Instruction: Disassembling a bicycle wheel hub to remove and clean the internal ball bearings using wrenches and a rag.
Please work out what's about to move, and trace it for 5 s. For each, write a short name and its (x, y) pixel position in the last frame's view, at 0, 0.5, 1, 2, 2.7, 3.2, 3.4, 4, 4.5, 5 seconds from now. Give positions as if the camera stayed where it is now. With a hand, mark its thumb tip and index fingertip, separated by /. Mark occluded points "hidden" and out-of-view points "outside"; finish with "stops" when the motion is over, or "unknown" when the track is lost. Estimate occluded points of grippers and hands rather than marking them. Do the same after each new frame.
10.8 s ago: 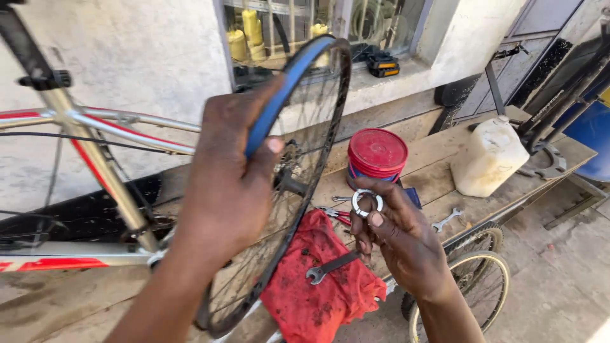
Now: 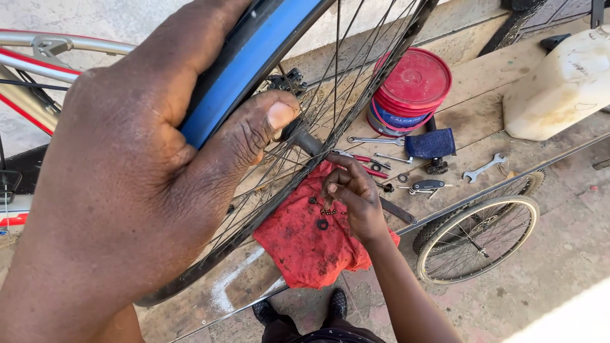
black bicycle wheel with blue rim tape and disc rotor: hidden hidden (315, 140) (285, 133) (349, 235) (341, 260) (336, 265) (351, 245) (348, 248) (338, 243)
right hand: (327, 190)/(326, 163) (331, 191)/(324, 161) (346, 193)/(344, 177) (369, 213)/(368, 205) outside/(555, 154) (553, 300)/(529, 288) (520, 309)/(512, 294) (495, 280)/(478, 284) (492, 280)/(473, 285) (481, 281)/(464, 288)

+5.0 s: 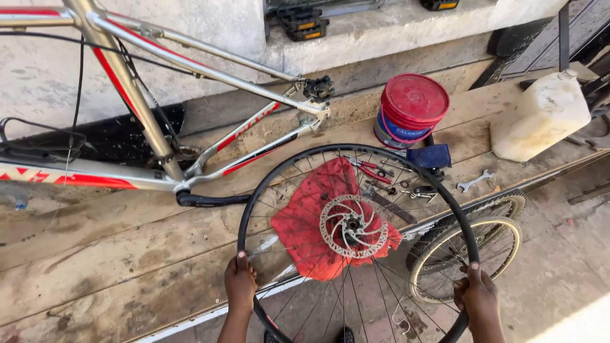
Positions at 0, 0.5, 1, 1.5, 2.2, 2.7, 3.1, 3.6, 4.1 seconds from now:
black bicycle wheel with blue rim tape and disc rotor: (353, 229) (356, 223) (359, 221) (365, 228) (382, 237) (432, 242) (423, 239) (428, 243) (408, 252)
left hand: (240, 253)/(250, 263) (243, 245)/(252, 259) (245, 245)/(255, 250) (251, 255)/(261, 261) (266, 253)/(275, 265) (299, 243)/(306, 246) (297, 239)/(305, 239) (305, 238)/(313, 237) (291, 250)/(300, 249)
right hand: (477, 264)/(463, 272) (476, 256)/(462, 264) (478, 258)/(463, 262) (493, 265)/(479, 270) (513, 285)/(496, 285) outside/(594, 312) outside outside outside

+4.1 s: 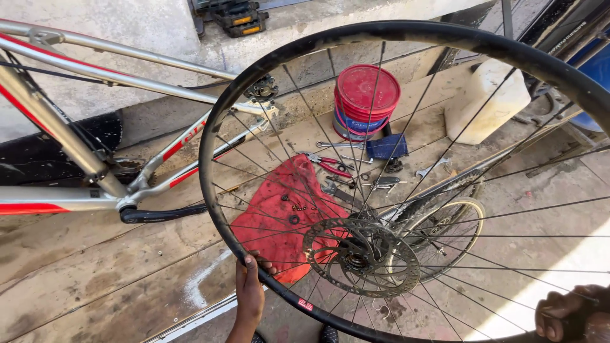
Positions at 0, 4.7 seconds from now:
black bicycle wheel with blue rim tape and disc rotor: (360, 248) (434, 189)
left hand: (247, 257)/(258, 254) (174, 141)/(215, 126)

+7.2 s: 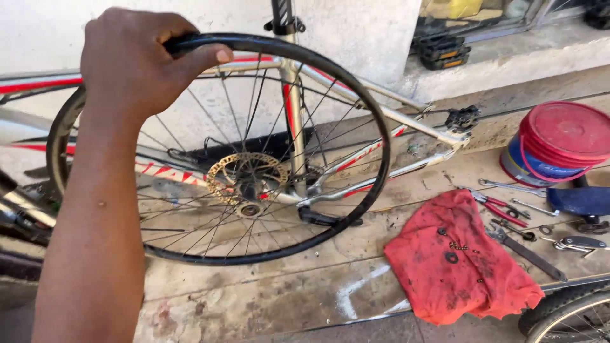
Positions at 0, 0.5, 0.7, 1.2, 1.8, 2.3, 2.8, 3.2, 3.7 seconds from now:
stained red rag: (456, 259) (456, 259) (456, 259) (456, 259) (456, 259) (447, 245) stops
left hand: (231, 54)/(192, 42) (230, 62)/(203, 32) unknown

